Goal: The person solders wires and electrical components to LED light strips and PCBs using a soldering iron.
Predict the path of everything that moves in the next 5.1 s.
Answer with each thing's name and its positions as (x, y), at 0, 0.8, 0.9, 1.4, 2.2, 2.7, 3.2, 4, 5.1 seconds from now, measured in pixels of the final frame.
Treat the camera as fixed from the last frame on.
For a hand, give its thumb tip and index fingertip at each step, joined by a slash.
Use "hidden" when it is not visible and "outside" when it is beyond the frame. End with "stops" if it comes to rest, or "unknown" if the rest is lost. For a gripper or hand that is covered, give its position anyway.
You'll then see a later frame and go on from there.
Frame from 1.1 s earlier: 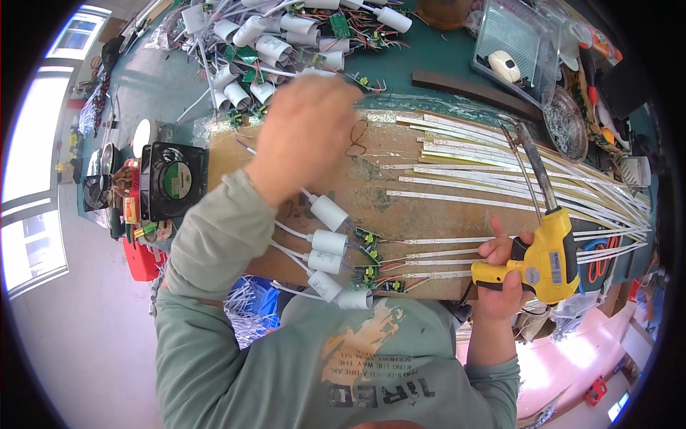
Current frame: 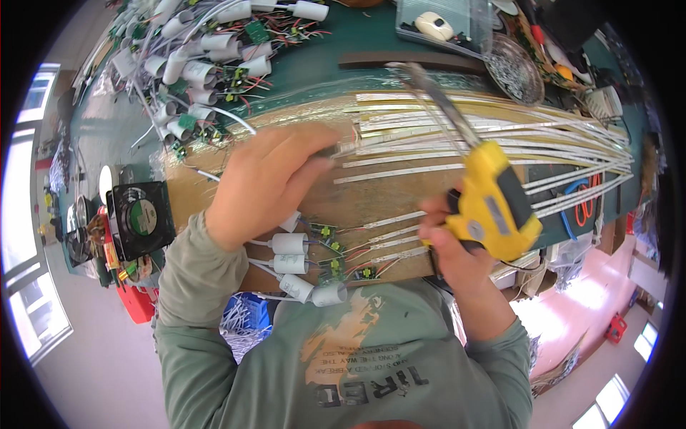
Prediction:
yellow soldering gun: (488, 193) (438, 148) (453, 154) (519, 174) (461, 234) (458, 249) (455, 260) stops
LED driver with white socket and wires: (334, 151) (355, 201) (356, 198) (306, 159) (320, 173) (322, 172) (332, 186) stops
left hand: (318, 166)/(326, 143) (335, 213)/(345, 195) (334, 211)/(344, 193) (283, 175)/(301, 155) (299, 189)/(314, 177) (303, 188)/(317, 174) (309, 198)/(323, 188) stops
right hand: (425, 234)/(448, 180) (359, 200)/(386, 146) (366, 197)/(399, 145) (442, 190)/(474, 147) (413, 273)/(425, 220) (420, 294)/(427, 240) (417, 302)/(424, 290) (417, 295)/(422, 288) (424, 301)/(431, 258)

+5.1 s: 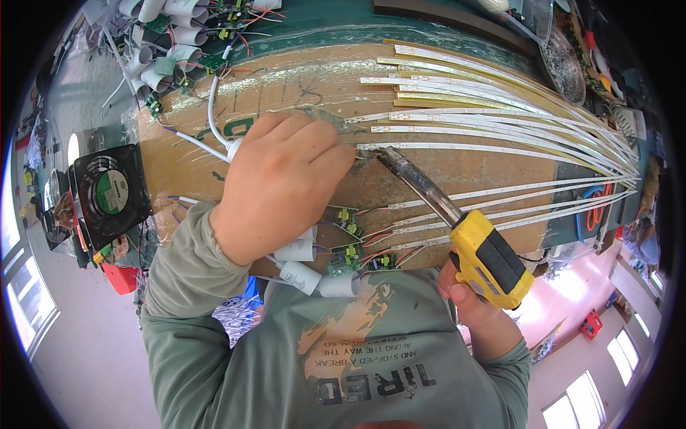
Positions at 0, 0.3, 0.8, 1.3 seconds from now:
right hand: (442, 294)/(450, 245) (442, 294)/(451, 244) (439, 286)/(441, 277) (439, 284)/(442, 273)

